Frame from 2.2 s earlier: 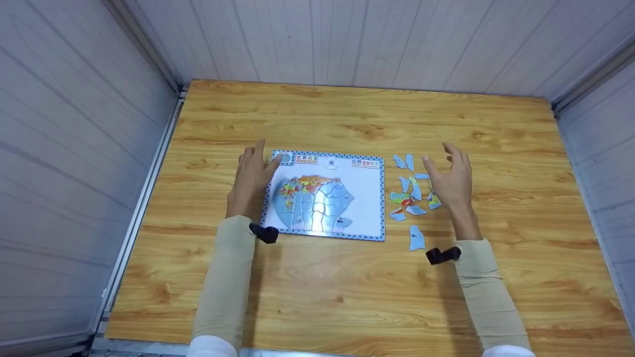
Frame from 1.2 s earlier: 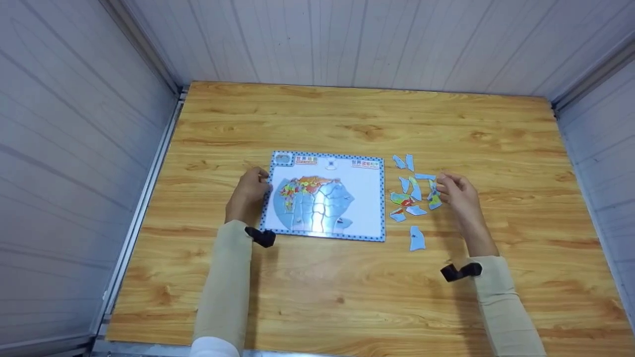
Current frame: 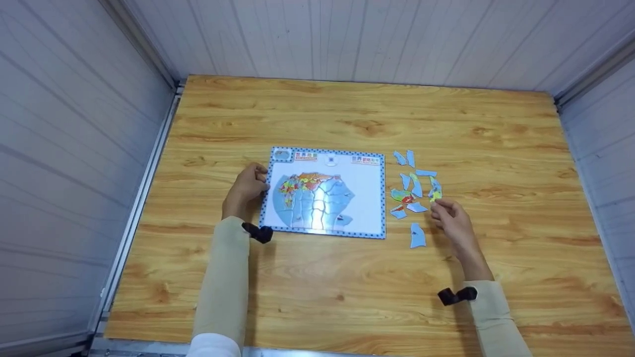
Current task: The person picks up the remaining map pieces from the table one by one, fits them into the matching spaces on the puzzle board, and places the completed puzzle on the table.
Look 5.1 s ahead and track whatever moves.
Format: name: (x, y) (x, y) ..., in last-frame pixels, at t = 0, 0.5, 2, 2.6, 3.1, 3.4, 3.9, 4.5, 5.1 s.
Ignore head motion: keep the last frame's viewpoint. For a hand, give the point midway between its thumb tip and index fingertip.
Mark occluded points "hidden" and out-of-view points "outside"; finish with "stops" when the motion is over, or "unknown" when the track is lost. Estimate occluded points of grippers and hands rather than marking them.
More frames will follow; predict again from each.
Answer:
right hand: (431, 199) (425, 207) (415, 224) (416, 226) (416, 224) (418, 219) (417, 215) stops

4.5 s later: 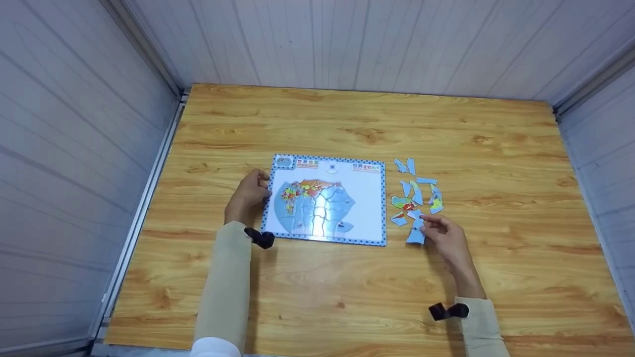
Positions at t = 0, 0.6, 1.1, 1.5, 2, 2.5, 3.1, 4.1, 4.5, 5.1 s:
large light blue puzzle piece: (416, 232) (416, 231) (413, 228) (408, 226) (402, 222) (393, 217) (380, 214) (361, 213) (355, 214) (352, 215)
right hand: (418, 219) (419, 218) (415, 216) (411, 214) (404, 211) (394, 206) (382, 202) (363, 203) (359, 204) (357, 205)

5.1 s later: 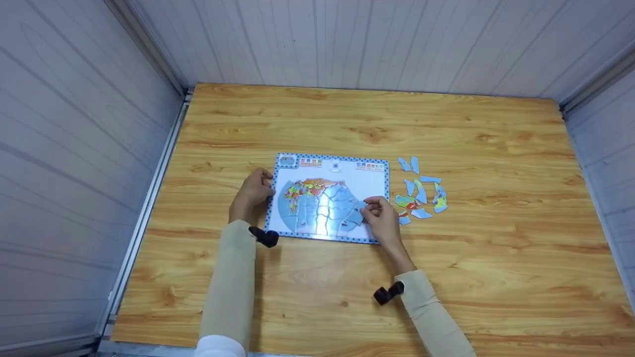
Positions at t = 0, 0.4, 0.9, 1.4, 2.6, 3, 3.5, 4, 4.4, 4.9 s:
right hand: (360, 204) (360, 204) (358, 204) (358, 203) (357, 206) (366, 203) (375, 203) (382, 201) (386, 201) (392, 202)

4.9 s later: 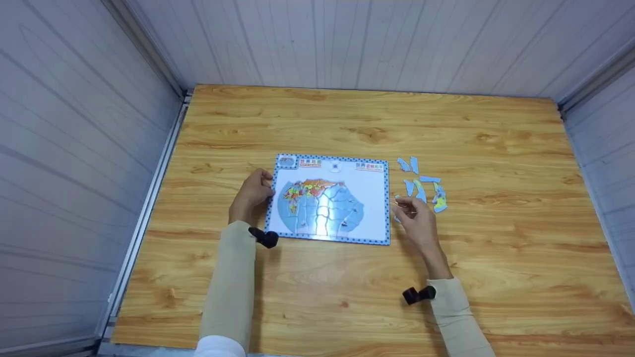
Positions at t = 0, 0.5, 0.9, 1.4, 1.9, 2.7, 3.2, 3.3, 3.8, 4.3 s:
right hand: (392, 202) (400, 203) (406, 204) (412, 205) (421, 207) (418, 211) (419, 211) (420, 211) (422, 207) (421, 206)

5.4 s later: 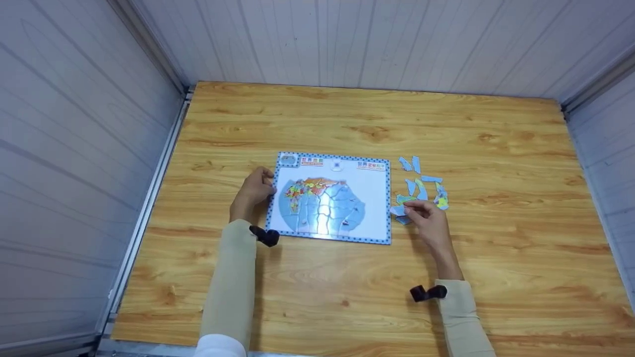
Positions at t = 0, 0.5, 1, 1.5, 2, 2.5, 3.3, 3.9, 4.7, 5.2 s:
small light blue puzzle piece: (399, 210) (392, 212) (381, 215) (373, 221) (366, 225) (362, 228) (358, 231) stops
right hand: (402, 204) (395, 205) (385, 209) (377, 214) (368, 218) (364, 222) (359, 225) stops

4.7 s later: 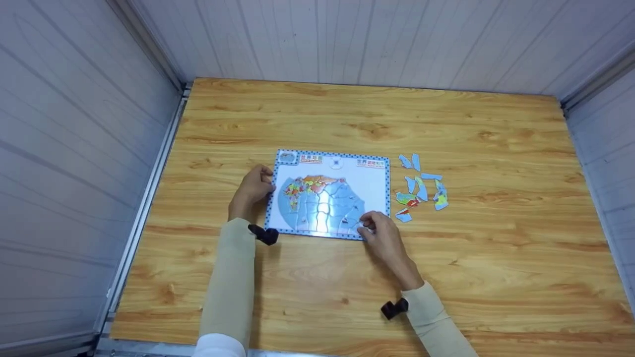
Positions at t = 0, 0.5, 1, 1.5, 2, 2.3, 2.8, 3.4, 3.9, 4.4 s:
right hand: (357, 223) (356, 223) (359, 221) (372, 215) (383, 213) (393, 212) (402, 213) stops

